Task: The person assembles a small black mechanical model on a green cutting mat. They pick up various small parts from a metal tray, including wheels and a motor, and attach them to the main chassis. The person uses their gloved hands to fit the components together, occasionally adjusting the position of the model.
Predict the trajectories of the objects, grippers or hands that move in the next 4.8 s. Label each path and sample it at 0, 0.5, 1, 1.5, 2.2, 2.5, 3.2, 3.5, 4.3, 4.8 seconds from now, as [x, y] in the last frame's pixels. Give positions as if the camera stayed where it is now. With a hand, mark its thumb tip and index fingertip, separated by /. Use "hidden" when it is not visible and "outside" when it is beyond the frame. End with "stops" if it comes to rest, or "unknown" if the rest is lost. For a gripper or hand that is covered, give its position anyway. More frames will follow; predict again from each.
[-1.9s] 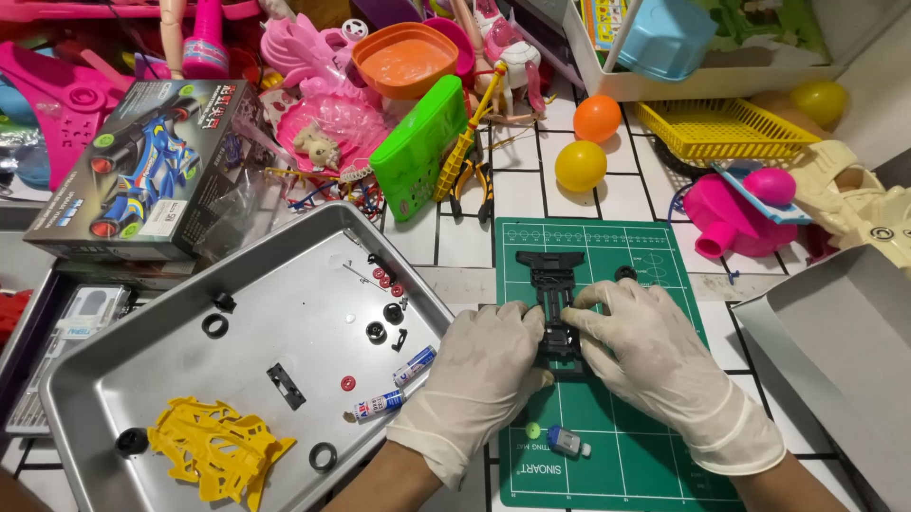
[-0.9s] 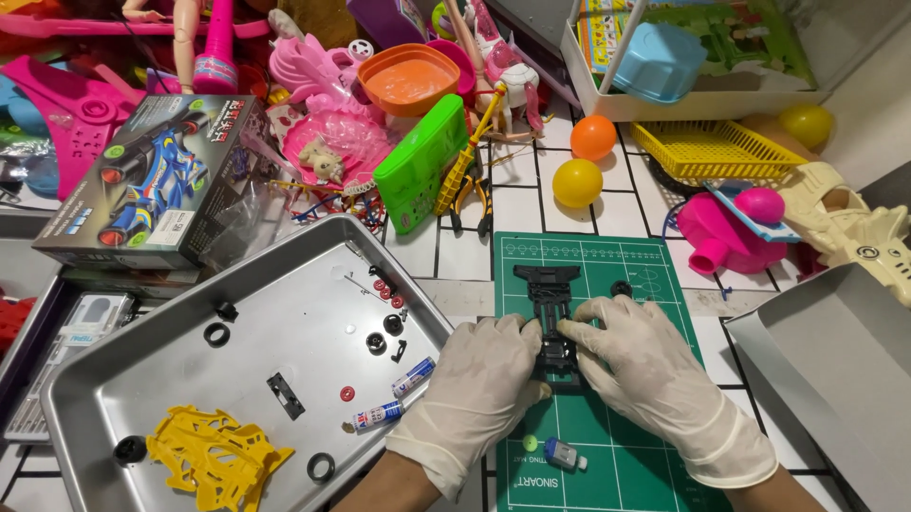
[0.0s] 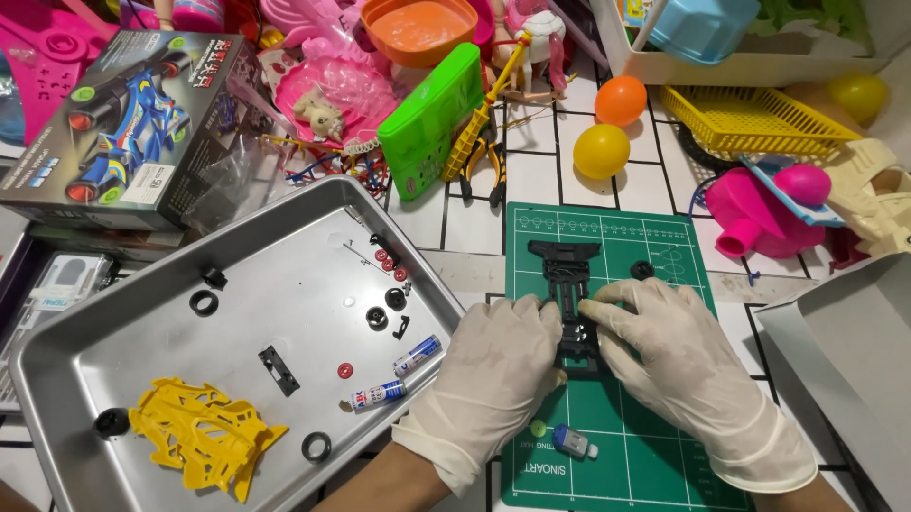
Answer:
left hand: [560, 369]/[542, 332] [564, 377]/[541, 327] [565, 372]/[542, 323] [515, 299]/[502, 275] [346, 314]/[355, 270] [380, 288]/[387, 278] [388, 299]/[396, 288] [413, 295]/[405, 281] [629, 307]/[621, 277] [626, 310]/[625, 273]
right hand: [602, 332]/[582, 304] [627, 318]/[608, 289] [645, 300]/[634, 261] [623, 323]/[612, 291] [624, 335]/[610, 303] [616, 340]/[600, 301] [633, 316]/[624, 287] [640, 313]/[635, 286] [638, 309]/[639, 297] [637, 298]/[636, 291]

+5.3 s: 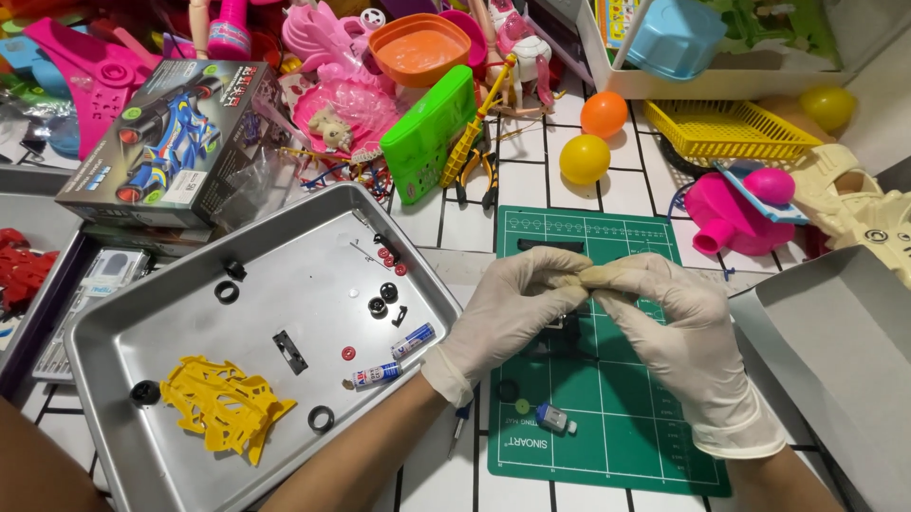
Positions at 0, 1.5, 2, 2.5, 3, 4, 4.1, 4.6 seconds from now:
black model car chassis: [558, 316] [558, 298] stops
left hand: [588, 293]/[589, 266] [545, 299]/[538, 257] [542, 298]/[541, 259] [541, 297]/[544, 262] [539, 297]/[543, 262] stops
right hand: [591, 289]/[592, 280] [570, 256]/[555, 247] [567, 257]/[552, 247] [564, 257]/[555, 253] [567, 256]/[552, 256] [563, 256]/[545, 243] [565, 254]/[542, 237] [558, 252]/[544, 238]

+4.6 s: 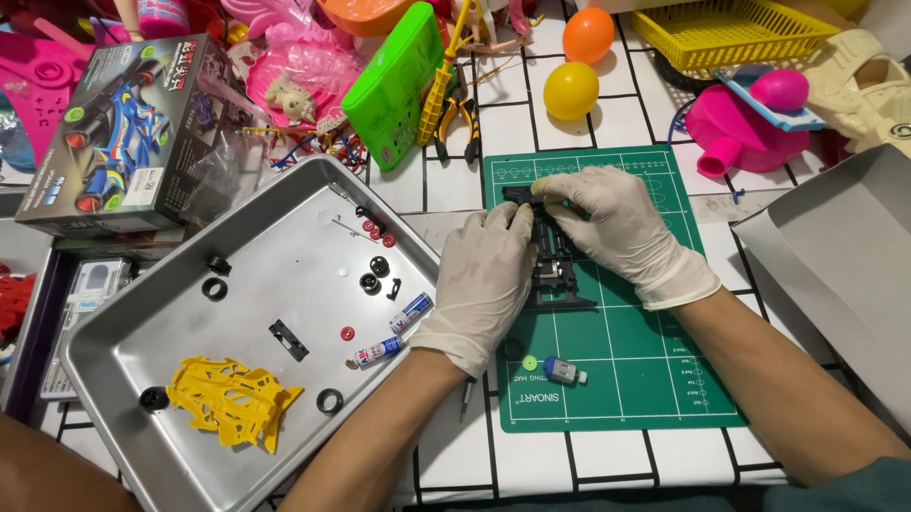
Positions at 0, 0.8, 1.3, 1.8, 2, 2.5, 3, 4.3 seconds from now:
left hand: [530, 252]/[528, 210] [531, 251]/[527, 210] [530, 250]/[523, 199] [528, 248]/[520, 188] [527, 248]/[521, 192] [527, 236]/[520, 180] [524, 206]/[518, 171] [533, 206]/[525, 188]

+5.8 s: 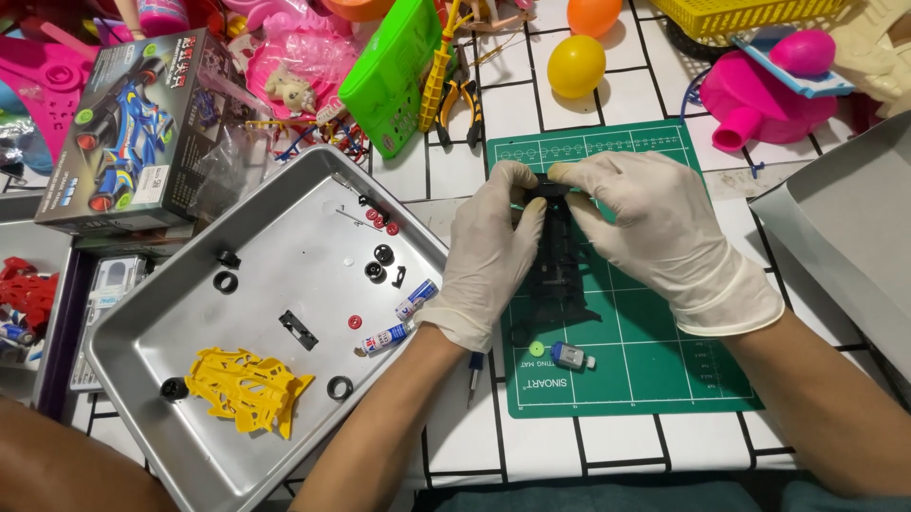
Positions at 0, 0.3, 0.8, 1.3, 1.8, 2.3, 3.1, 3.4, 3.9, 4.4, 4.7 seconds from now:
black model car chassis: [557, 249] [553, 251] [554, 248] [554, 247] [548, 249] [553, 249] [546, 250] [546, 250] [537, 241] [530, 253] [518, 230]
left hand: [537, 201]/[532, 185] [531, 207]/[527, 193] [529, 213]/[525, 194] [519, 212]/[526, 201] [509, 230]/[513, 224] [538, 264]/[532, 262] [523, 243]/[501, 258] [521, 245]/[501, 258] [600, 293]/[565, 225] [632, 324]/[602, 337] [530, 276]/[532, 278]
right hand: [576, 187]/[559, 177] [578, 220]/[567, 207] [575, 243]/[570, 235] [580, 242]/[575, 238] [585, 228]/[574, 226] [582, 232]/[574, 228] [580, 225]/[586, 226] [574, 228]/[587, 228] [561, 225]/[558, 209] [553, 212]/[544, 203] [557, 218]/[547, 204]

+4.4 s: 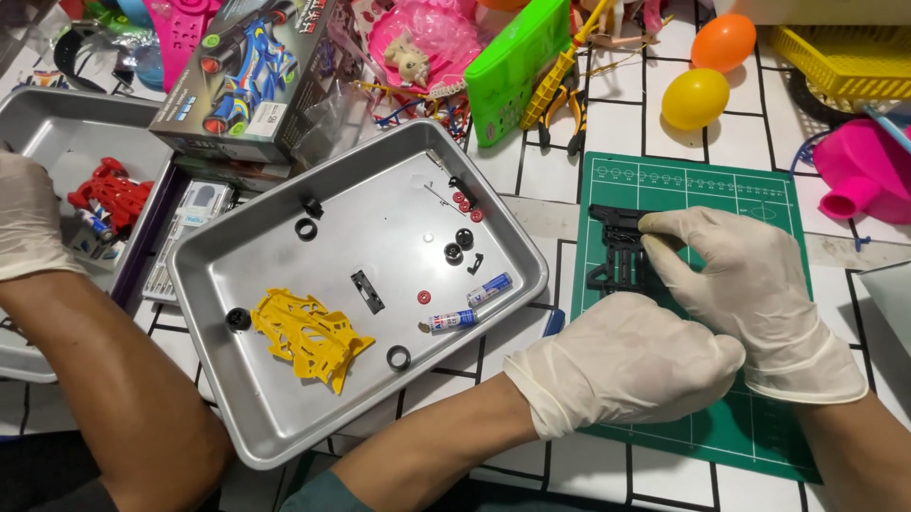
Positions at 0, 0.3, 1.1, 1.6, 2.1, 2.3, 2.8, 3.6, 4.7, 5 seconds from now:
black model car chassis: [626, 269] [619, 243] [632, 274] [660, 275] [688, 271] [688, 271] [688, 271] [642, 276] stops
flat black plastic cover piece: [367, 292] [367, 292] hidden hidden [702, 204] [690, 213] [668, 208] [630, 224] stops
left hand: [727, 362]/[687, 368] [627, 291]/[628, 293] [364, 294]/[376, 287] [474, 264]/[499, 255] [703, 217]/[716, 192] [690, 219]/[703, 197] [658, 204]/[658, 181] [603, 279]/[618, 211] [608, 229]/[612, 225] [613, 229]/[609, 237]
right hand: [651, 235]/[644, 223] [654, 241]/[646, 225] [657, 229]/[654, 221] [689, 219]/[685, 204] [726, 206]/[710, 176] [702, 225]/[690, 182] [685, 224]/[695, 189] [656, 228]/[643, 226] [651, 231]/[637, 232] [653, 231]/[639, 235]

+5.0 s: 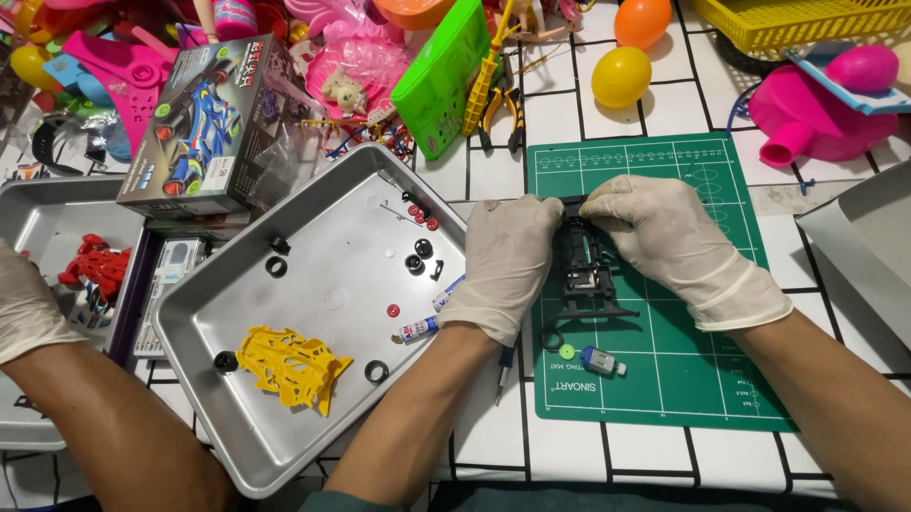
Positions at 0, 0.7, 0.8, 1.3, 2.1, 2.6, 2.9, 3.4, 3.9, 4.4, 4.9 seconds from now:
left hand: [555, 218]/[553, 227] [551, 217]/[557, 220] [549, 216]/[556, 221] [549, 214]/[557, 218] [564, 219]/[562, 217] [559, 223]/[562, 223] [557, 223]/[562, 219] [557, 216]/[565, 218] [564, 219]/[560, 221] [563, 219]/[562, 213] [553, 214]/[559, 208]
right hand: [594, 213]/[580, 219] [593, 213]/[578, 220] [595, 211]/[579, 220] [597, 212]/[576, 218] [603, 207]/[588, 207] [602, 214]/[589, 205] [597, 216]/[574, 202] [596, 215]/[584, 206] [593, 215]/[583, 206] [595, 214]/[588, 208] [597, 211]/[590, 202]

